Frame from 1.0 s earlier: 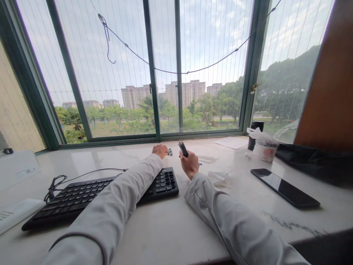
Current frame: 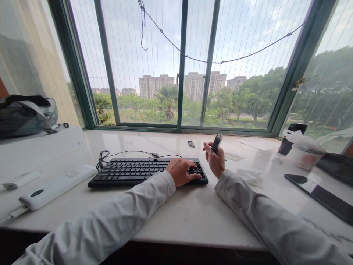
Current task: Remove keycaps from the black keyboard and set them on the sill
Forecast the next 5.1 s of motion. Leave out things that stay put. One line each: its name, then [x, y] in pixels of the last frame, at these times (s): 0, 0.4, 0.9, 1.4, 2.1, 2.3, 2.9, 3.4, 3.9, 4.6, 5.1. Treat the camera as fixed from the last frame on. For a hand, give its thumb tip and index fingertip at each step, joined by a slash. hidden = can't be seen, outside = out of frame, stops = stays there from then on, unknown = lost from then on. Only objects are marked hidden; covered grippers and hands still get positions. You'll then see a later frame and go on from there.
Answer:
black keycap puller: [214, 145] [215, 146] [211, 149] [209, 149] [209, 151] [209, 151] [209, 151] [207, 152] [209, 154] [213, 148] [215, 145]
left hand: [201, 176]/[196, 167] [198, 166]/[196, 164] [200, 169]/[197, 170] [199, 171]/[197, 172] [195, 170]/[193, 171] [195, 170]/[192, 170] [194, 174]/[193, 173] [198, 175]/[194, 174] [199, 180]/[196, 174] [199, 180]/[195, 175] [194, 167]/[194, 163]

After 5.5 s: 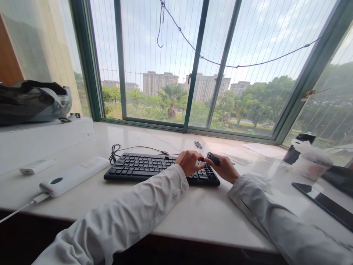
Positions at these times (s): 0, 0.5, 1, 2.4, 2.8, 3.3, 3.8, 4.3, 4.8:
black keycap puller: [213, 159] [212, 158] [213, 159] [211, 163] stops
right hand: [206, 160]/[211, 165] [207, 160]/[210, 165] [213, 161]/[209, 163] [211, 164]/[205, 161] stops

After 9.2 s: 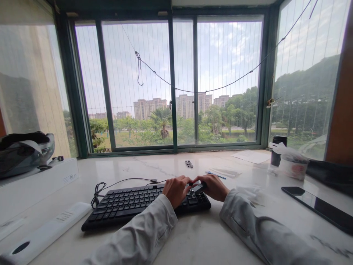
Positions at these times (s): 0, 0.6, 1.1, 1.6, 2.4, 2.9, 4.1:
black keycap puller: [198, 188] [205, 175] [207, 167] [206, 168] [206, 168] [205, 168] [217, 163]
left hand: [192, 187]/[192, 183] [187, 183]/[186, 181] [189, 169]/[188, 169] [191, 168]/[188, 168] [191, 168]/[188, 168] [191, 168]/[189, 167] [192, 187]/[191, 185]
right hand: [199, 186]/[193, 183] [203, 174]/[202, 176] [210, 170]/[208, 172] [211, 170]/[209, 173] [211, 171]/[209, 173] [210, 170]/[209, 173] [207, 164]/[208, 168]

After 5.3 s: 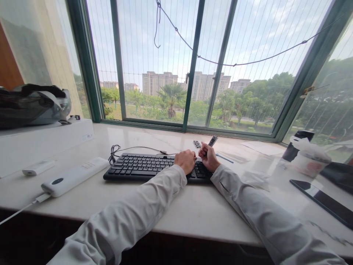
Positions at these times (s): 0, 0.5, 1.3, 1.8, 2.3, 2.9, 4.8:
black keycap puller: [212, 143] [210, 144] [209, 145] [210, 142] [202, 148] [198, 154] [205, 155]
left hand: [197, 158]/[194, 159] [196, 158]/[194, 159] [198, 161]/[196, 160] [194, 151]/[193, 152] [196, 149]/[195, 147] [192, 153]/[190, 151] [193, 141]/[191, 140]
right hand: [201, 142]/[207, 150] [200, 143]/[205, 149] [197, 147]/[205, 154] [200, 142]/[204, 150] [197, 149]/[196, 153] [200, 154]/[199, 155] [210, 159]/[211, 157]

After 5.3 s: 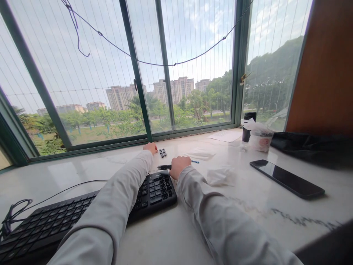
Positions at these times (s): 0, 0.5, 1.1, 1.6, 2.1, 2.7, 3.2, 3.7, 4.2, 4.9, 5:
black keycap puller: [166, 167] [164, 165] [161, 163] [162, 155] [162, 155] stops
left hand: [158, 152]/[157, 151] [158, 152]/[157, 151] [153, 149]/[152, 147] [143, 171]/[144, 171] [150, 177]/[151, 177] [154, 179]/[154, 178] [151, 178]/[151, 177] stops

